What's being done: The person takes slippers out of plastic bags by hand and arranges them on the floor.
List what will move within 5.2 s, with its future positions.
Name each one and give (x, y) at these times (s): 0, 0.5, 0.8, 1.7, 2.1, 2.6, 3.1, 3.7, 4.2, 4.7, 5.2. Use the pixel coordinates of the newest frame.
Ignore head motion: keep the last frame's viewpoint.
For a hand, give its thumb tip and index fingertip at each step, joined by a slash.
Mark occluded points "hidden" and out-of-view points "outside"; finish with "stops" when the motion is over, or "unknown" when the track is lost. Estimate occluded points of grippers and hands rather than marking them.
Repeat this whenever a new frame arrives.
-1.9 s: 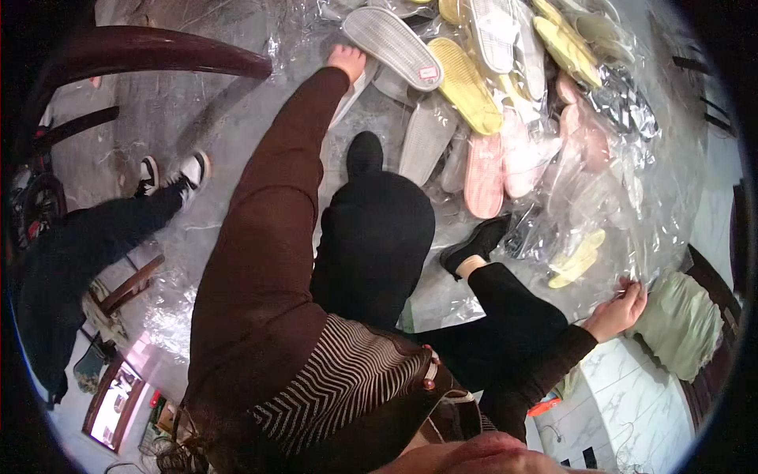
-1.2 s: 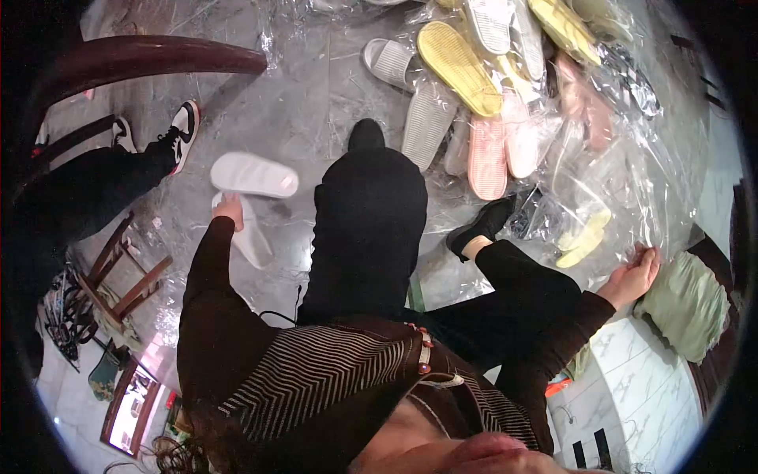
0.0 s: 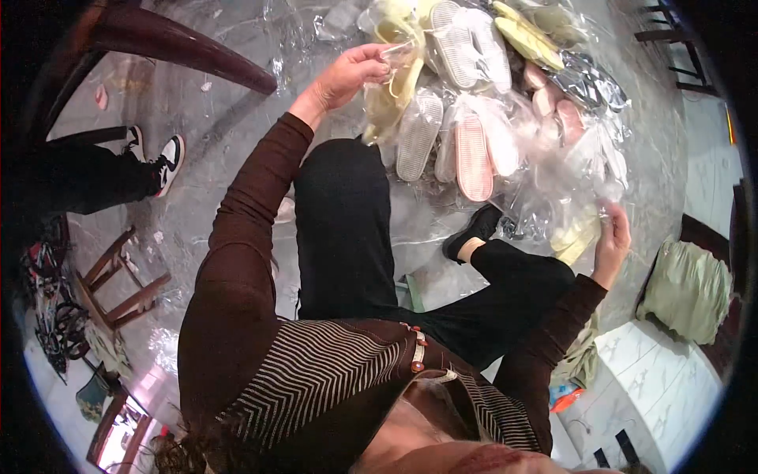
yellow slipper: (385, 95) (422, 171) (449, 171) (368, 119) (368, 119) (340, 130) (278, 177) (217, 237) stops
yellow slipper: (406, 77) (474, 163) (501, 160) (433, 93) (439, 89) (274, 134) (230, 204) (204, 261) stops
pink slipper: (473, 154) (473, 154) (473, 154) (473, 154) (473, 154) (473, 154) (473, 154) (473, 154) (451, 185) (493, 310) (536, 282)
pink slipper: (500, 140) (500, 140) (500, 140) (500, 140) (500, 140) (500, 140) (500, 140) (500, 140) (464, 199) (491, 243) (505, 238)
clear plastic bags: (580, 178) (540, 245) (514, 219) (593, 204) (591, 190) (586, 195) (579, 191) (569, 180) (569, 231) (494, 299) (457, 285)
left hand: (384, 68)/(398, 58) (500, 185)/(517, 168) (477, 80)/(482, 82) (411, 131)/(408, 109) (442, 98)/(454, 86) (288, 132)/(302, 125) (326, 144)/(333, 132) (431, 136)/(427, 136) (447, 142)/(448, 138) (431, 155)/(466, 147) (396, 117)/(431, 130)
right hand: (607, 217)/(607, 206) (537, 192)/(532, 187) (584, 184)/(585, 174) (624, 248)/(636, 245) (620, 233)/(630, 230) (624, 236)/(633, 233) (620, 233)/(627, 230) (615, 221)/(620, 214) (618, 259)/(620, 251) (517, 275)/(510, 268) (493, 291)/(490, 287)

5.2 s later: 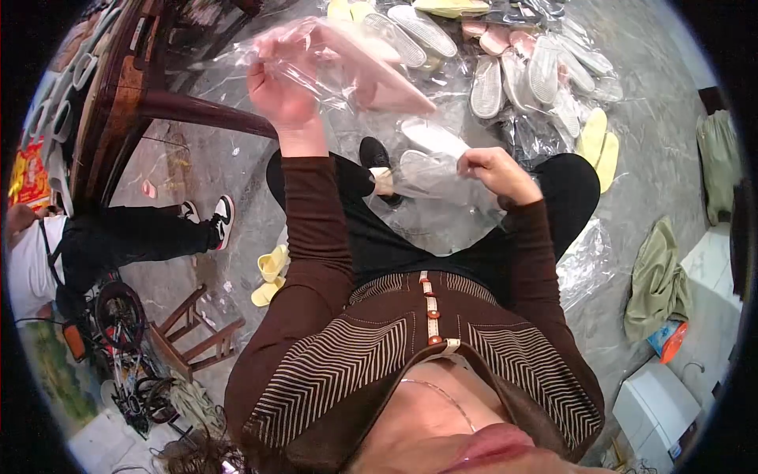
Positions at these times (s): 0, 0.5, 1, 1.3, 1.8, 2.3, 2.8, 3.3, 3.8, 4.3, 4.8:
pink slipper: (373, 71) (354, 29) (413, 77) (409, 100) (404, 127) stops
pink slipper: (385, 85) (385, 43) (431, 88) (424, 88) (417, 87) (410, 87) stops
grey ribbed slipper: (426, 173) (426, 173) (426, 173) (426, 173) (426, 173) (426, 173) (437, 176) hidden hidden hidden (475, 154)
clear plastic bags: (432, 178) (423, 147) (433, 190) (428, 143) (461, 99) (523, 74) (514, 92) (456, 102) (474, 162) (601, 259) (567, 270)
left hand: (256, 54)/(259, 47) (290, 73)/(304, 71) (320, 95)/(334, 91) (351, 127)/(359, 127) (381, 146)/(379, 147) (390, 143)/(385, 142) (411, 146)/(408, 146) (432, 119)/(429, 115) (463, 135)/(471, 121) (418, 132)/(420, 131) (421, 164)/(421, 165)
right hand: (472, 172)/(464, 168) (495, 102)/(491, 97) (481, 86)/(477, 84) (473, 70)/(469, 64) (490, 32)/(485, 28) (593, 80)/(595, 75) (572, 75)/(573, 68) (476, 115)/(476, 107) (470, 125)/(466, 120) (663, 239)/(661, 233) (538, 302)/(534, 302)

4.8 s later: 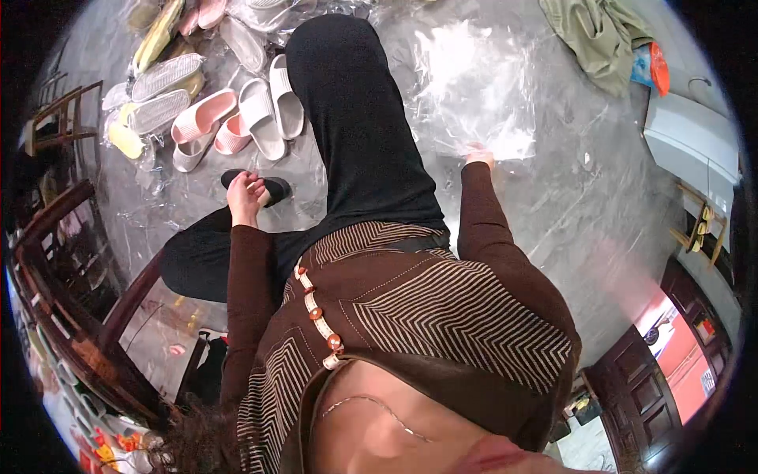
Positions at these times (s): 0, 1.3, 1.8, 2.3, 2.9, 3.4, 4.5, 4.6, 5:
pink slipper: (233, 133) (233, 133) (233, 133) (233, 133) (228, 163) (166, 296) (288, 322) stops
pink slipper: (204, 115) (204, 115) (204, 115) (204, 115) (185, 160) (119, 307) hidden hidden hidden
grey ribbed slipper: (285, 96) (285, 96) (285, 96) (285, 96) (239, 124) (114, 278) hidden hidden hidden
grey ribbed slipper: (262, 118) (262, 118) (262, 118) (283, 148) (201, 143) (135, 316) hidden hidden hidden
grey ribbed slipper: (193, 150) (193, 150) (193, 150) (193, 150) (193, 150) (193, 150) (193, 150) (189, 148) (181, 166)
left hand: (243, 173)/(246, 171) (235, 129)/(217, 115) (261, 136)/(253, 128) (281, 139)/(273, 131) (188, 137)/(193, 140) (140, 323)/(139, 318) (184, 165)/(175, 169) (183, 158)/(172, 165) (176, 177)/(162, 181)
right hand: (475, 147)/(472, 150) (214, 46)/(211, 35) (213, 40)/(211, 36) (223, 40)/(220, 37) (231, 32)/(225, 31) (215, 54)/(208, 54) (224, 152)/(227, 149) (231, 141)/(236, 137) (200, 104)/(213, 96)

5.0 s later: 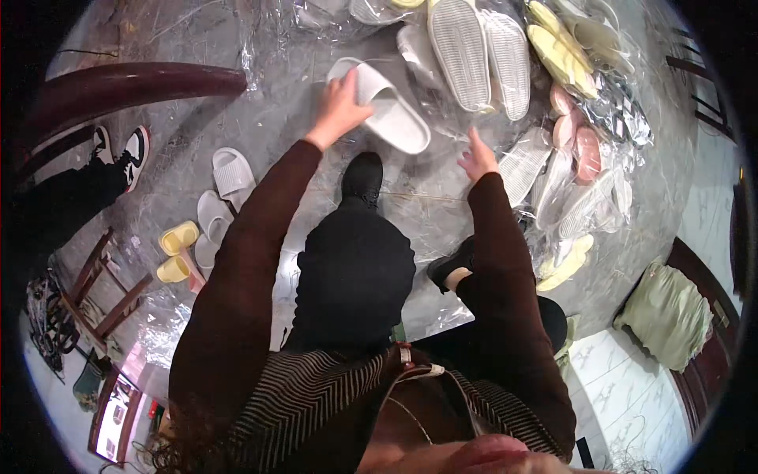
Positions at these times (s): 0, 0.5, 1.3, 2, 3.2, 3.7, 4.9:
grey ribbed slipper: (381, 105) (288, 179) (257, 376) hidden hidden hidden hidden
grey ribbed slipper: (459, 53) (444, 118) (473, 253) (456, 228) (422, 230) stops
grey ribbed slipper: (507, 64) (490, 123) (477, 246) (503, 171) (429, 140) stops
grey ribbed slipper: (522, 166) (522, 166) (522, 166) (522, 166) (522, 166) (522, 166) (526, 251)
clear plastic bag: (474, 77) (467, 147) (458, 297) (482, 295) (499, 333) (443, 284) (415, 252)
left hand: (366, 105)/(353, 68) (261, 189)/(237, 163) (265, 345)/(211, 323) (459, 300)/(459, 276) (505, 361)/(525, 329) (472, 290)/(465, 286) (436, 266)/(430, 239)
right hand: (469, 132)/(470, 136) (485, 190)/(481, 188) (525, 292)/(524, 282) (510, 313)/(506, 295) (545, 329)/(549, 324) (529, 253)/(519, 238) (568, 402)/(576, 395)

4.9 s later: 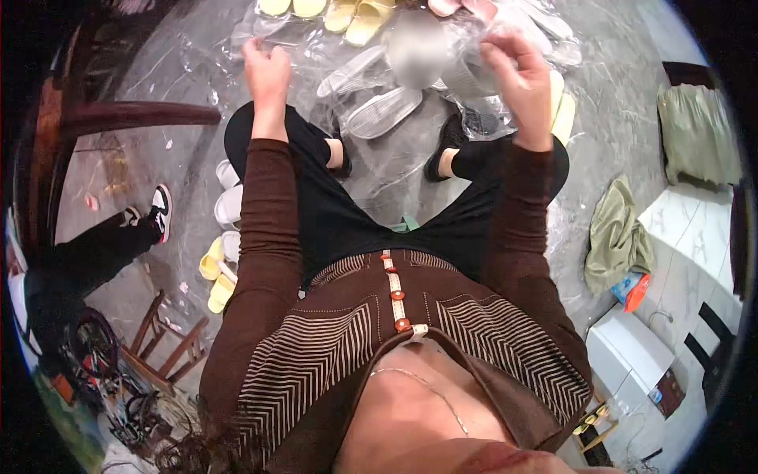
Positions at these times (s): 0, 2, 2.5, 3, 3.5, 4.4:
grey ribbed slipper: (385, 113) (385, 113) (385, 113) (385, 113) (385, 113) (263, 67)
grey ribbed slipper: (420, 53) (400, 128) (400, 128) (400, 128) (400, 128) (212, 28)
clear plastic bag: (296, 71) (577, 249) (526, 244) hidden hidden hidden
left hand: (276, 45)/(271, 41) (401, 131)/(398, 112) (404, 137)/(402, 122) (363, 125)/(358, 127) (373, 128)/(348, 112) (170, 54)/(158, 42)
right hand: (495, 46)/(493, 36) (634, 241)/(636, 236) (507, 272)/(508, 268) (492, 279)/(499, 276) (496, 274)/(494, 269) (549, 186)/(546, 182)

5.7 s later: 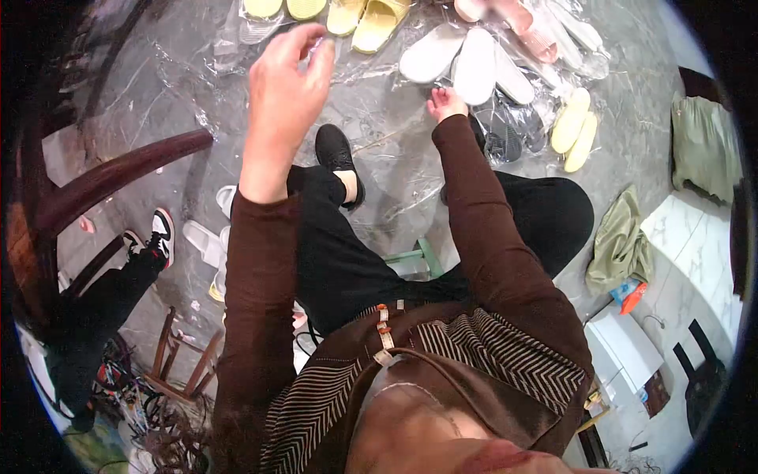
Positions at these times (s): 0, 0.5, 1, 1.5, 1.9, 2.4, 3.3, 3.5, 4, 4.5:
white ribbed slipper: (431, 53) (421, 123) (398, 125) (398, 105) (398, 105) (398, 105) hidden hidden hidden hidden
white ribbed slipper: (475, 66) (444, 111) (392, 86) (351, 70) stops
black slipper: (497, 133) (497, 133) (497, 133) (497, 133) (480, 114) (443, 154) (398, 148) stops
black slipper: (527, 128) (527, 128) (527, 128) (527, 128) (505, 121) (490, 108) (441, 121) stops
white slippers in a clear bag: (512, 76) (512, 76) (512, 76) (512, 76) (512, 76) (512, 76) (512, 76) (512, 76) (512, 76) (531, 74)
clear plastic bag: (450, 65) (423, 127) (420, 156) (464, 89) (462, 91) (419, 75) (407, 185) (394, 137) (384, 96) (373, 99)
left hand: (331, 50)/(323, 33) (365, 64)/(360, 47) (442, 102)/(433, 83) (462, 44)/(459, 45) (456, 18)/(454, 20) (391, 28)/(387, 22) (394, 126)/(407, 116) (349, 83)/(354, 76) (353, 36)/(360, 33) (316, 39)/(327, 36)
right hand: (447, 88)/(443, 88) (451, 97)/(447, 96) (425, 108)/(425, 97) (522, 141)/(528, 151) (498, 130)/(493, 131) (490, 140)/(492, 140) (405, 176)/(394, 148) (481, 125)/(460, 112) (518, 118)/(510, 118) (580, 107)/(580, 106)

